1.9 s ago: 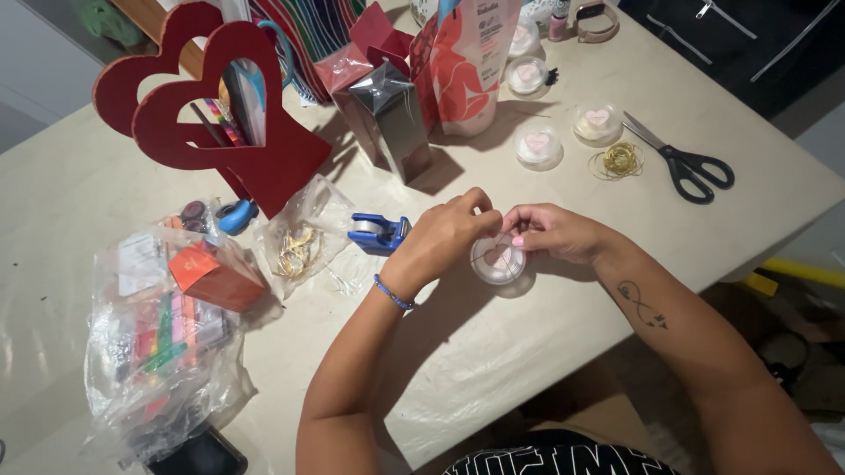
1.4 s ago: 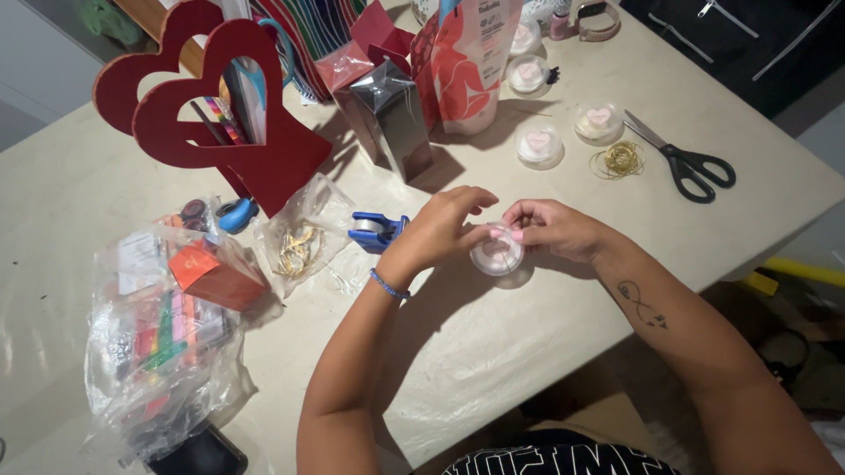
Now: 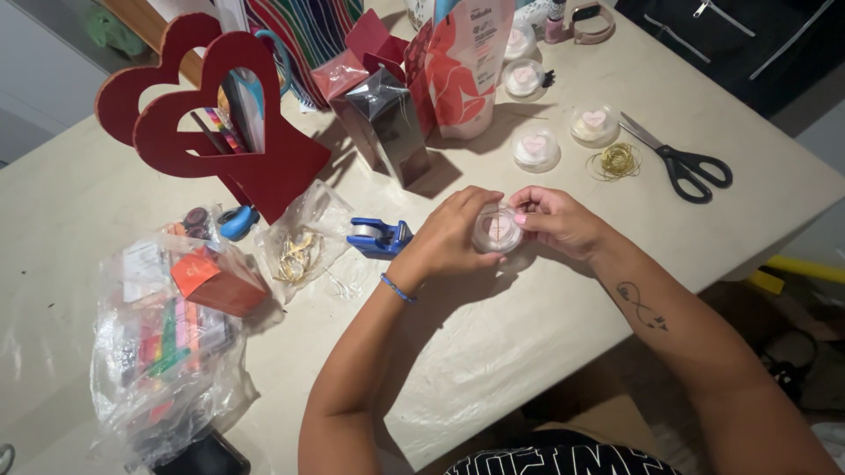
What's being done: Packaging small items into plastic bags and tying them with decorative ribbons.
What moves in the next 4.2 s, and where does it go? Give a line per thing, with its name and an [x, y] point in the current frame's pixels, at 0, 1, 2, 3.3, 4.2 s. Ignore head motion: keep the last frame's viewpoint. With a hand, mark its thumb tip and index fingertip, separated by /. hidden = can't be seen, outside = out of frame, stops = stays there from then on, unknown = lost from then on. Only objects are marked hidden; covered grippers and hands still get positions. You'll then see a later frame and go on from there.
small round clear container with gold string: [498, 230] [496, 211] [498, 210] [465, 207] [470, 201]
left hand: [498, 262]/[503, 195] [500, 209]/[485, 201] [490, 202]/[499, 188] [480, 217]/[477, 178] [490, 215]/[478, 189]
right hand: [513, 221]/[508, 206] [514, 207]/[514, 188] [516, 206]/[514, 189] [498, 211]/[500, 185] [512, 213]/[511, 221]

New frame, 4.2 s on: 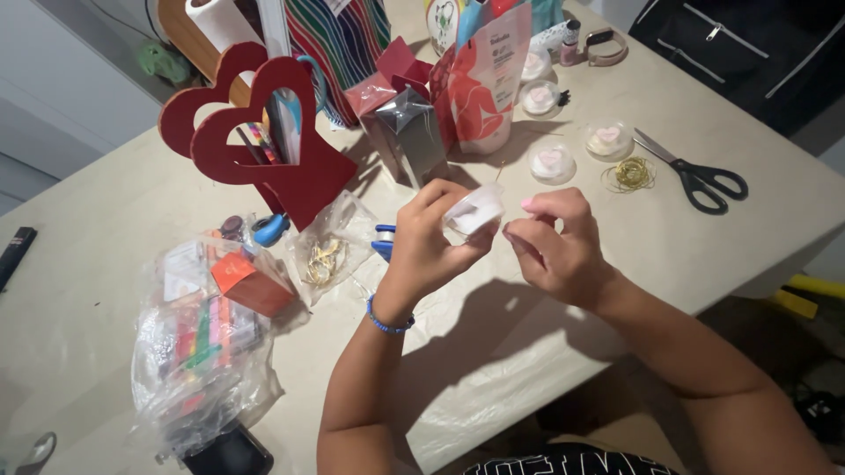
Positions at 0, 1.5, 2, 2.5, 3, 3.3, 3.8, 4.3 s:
small round clear container with gold string: [474, 212] [477, 208] [476, 205] [478, 206] [481, 206] [481, 205] [469, 187] [475, 188]
left hand: [493, 225]/[482, 201] [479, 235]/[480, 217] [484, 227]/[490, 201] [485, 232]/[490, 206] [485, 229]/[492, 203] [490, 224]/[498, 199] [484, 206]/[484, 201] [490, 207]/[492, 190]
right hand: [513, 223]/[512, 230] [555, 225]/[553, 221] [522, 253]/[523, 249] [515, 217]/[516, 223] [507, 213]/[512, 212] [503, 210]/[512, 209] [528, 226]/[536, 197] [483, 267]/[509, 195]

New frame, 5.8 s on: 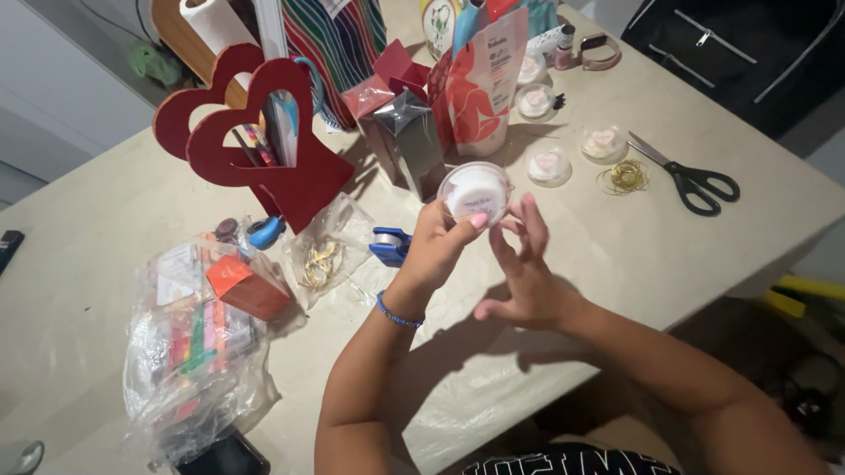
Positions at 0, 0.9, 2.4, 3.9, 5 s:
small round clear container with gold string: [475, 194] [492, 199] [499, 211] [456, 214] [482, 217]
blue tape dispenser: [389, 245] [389, 245] [389, 245] [375, 311] [298, 354]
clear cellophane bag: hidden hidden hidden [248, 314] [248, 295]
left hand: [488, 214]/[494, 191] [482, 195]/[487, 171] [501, 241]/[495, 182] [381, 318]/[378, 292] [244, 303]/[173, 259]
right hand: [473, 321]/[491, 227] [516, 244]/[516, 168] [516, 210]/[522, 203] [471, 203]/[479, 203] [493, 197]/[501, 192]

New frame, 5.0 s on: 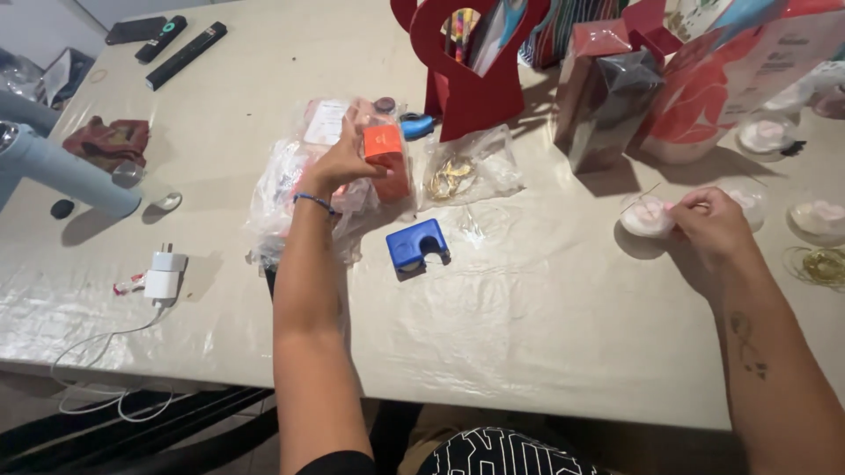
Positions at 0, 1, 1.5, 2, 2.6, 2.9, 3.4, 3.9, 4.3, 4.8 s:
orange cardboard box: [385, 160] [567, 169] [590, 194] [591, 194] [579, 204] [620, 120] [738, 259] [716, 265] [699, 277] [713, 303]
clear cellophane bag: [387, 169] [557, 175] [588, 200] [586, 205] [577, 201] [573, 201] [538, 243] [520, 246] stops
left hand: [387, 172]/[352, 103] [595, 177]/[515, 117] [575, 150]/[595, 132] [554, 152]/[558, 150] [554, 148]/[572, 126] [548, 144]/[567, 122] [559, 149]/[566, 139] [693, 294]/[704, 233] [692, 292]/[666, 262] [707, 305]/[681, 291]
right hand: [668, 206]/[680, 206] [543, 227]/[608, 164] [541, 245]/[576, 192] [609, 158]/[600, 147] [579, 201]/[579, 184] [636, 140]/[633, 58] [732, 265]/[774, 199] [678, 298]/[736, 241] [685, 315]/[713, 248] [702, 324]/[727, 278]

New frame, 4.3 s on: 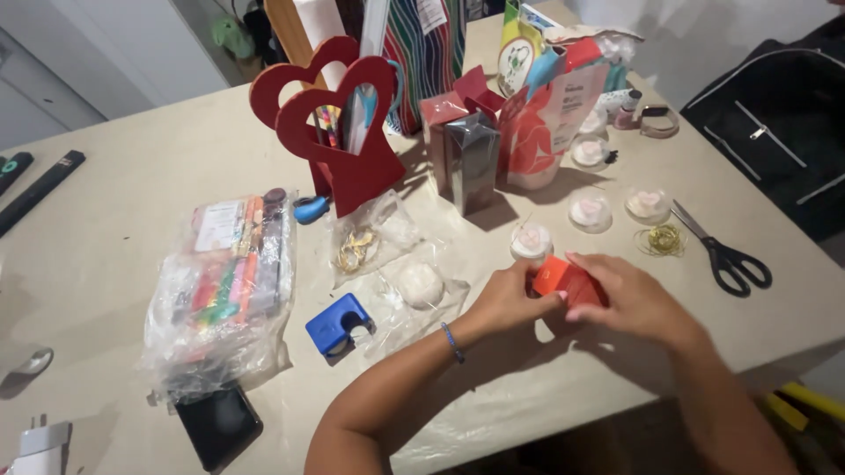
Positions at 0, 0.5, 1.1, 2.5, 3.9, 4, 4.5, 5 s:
orange cardboard box: [568, 284] [589, 300] [588, 304] [619, 255] [653, 305] stops
clear cellophane bag: [413, 303] [413, 303] [413, 303] [413, 303] [413, 303] [403, 314] [413, 314] [449, 262]
round white soap: [420, 284] [420, 284] [420, 284] [420, 284] [420, 284] [420, 284] [412, 287] [449, 282]
left hand: [564, 300]/[541, 278] [579, 306]/[561, 298] [569, 309]/[563, 279] [572, 321]/[572, 272] [424, 297]/[428, 259] [369, 335]/[370, 316] [384, 315]/[382, 282] [462, 203]/[460, 182]
right hand: [569, 319]/[569, 256] [590, 320]/[592, 275] [609, 322]/[598, 280] [640, 243]/[615, 251] [522, 338]/[531, 275] [518, 336]/[532, 287] [523, 319]/[534, 278] [465, 218]/[446, 218]

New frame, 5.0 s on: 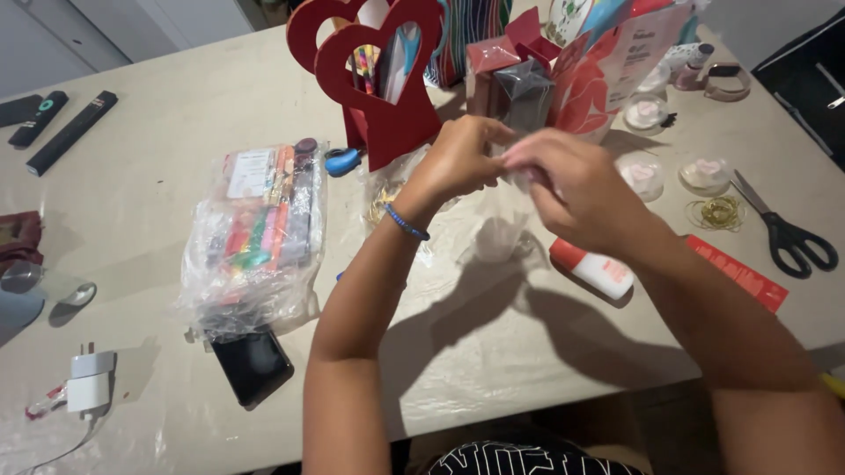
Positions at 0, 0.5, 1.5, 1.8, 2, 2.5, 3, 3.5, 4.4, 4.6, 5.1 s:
small round clear container with gold string: [576, 209] [576, 209] [576, 209] [576, 209] [576, 209] [580, 193] [583, 176] [504, 155] [508, 195] [508, 203] [508, 203]
clear cellophane bag: [502, 218] [499, 217] [496, 203] [502, 190] [498, 184] [502, 186] [505, 190] [502, 198] [512, 201] [516, 194] [515, 178]
round white soap: [496, 240] [497, 234] [554, 201] [579, 187] [534, 271] [523, 260] stops
left hand: [517, 157]/[516, 135] [478, 172]/[496, 142] [469, 167]/[484, 136] [479, 138]/[481, 141] [477, 129]/[475, 131] [484, 141]/[468, 133] [474, 159]/[477, 128] [483, 181]/[488, 137] [492, 175]/[493, 131] [493, 165]/[502, 136] [494, 190]/[499, 162]
right hand: [528, 170]/[507, 169] [511, 226]/[489, 215] [504, 193]/[504, 166] [583, 206]/[574, 180] [537, 277]/[534, 257] [545, 239]/[544, 209] [581, 201]/[570, 163] [484, 173]/[509, 151] [509, 195]/[509, 194] [538, 174]/[534, 165] [571, 292]/[569, 258]

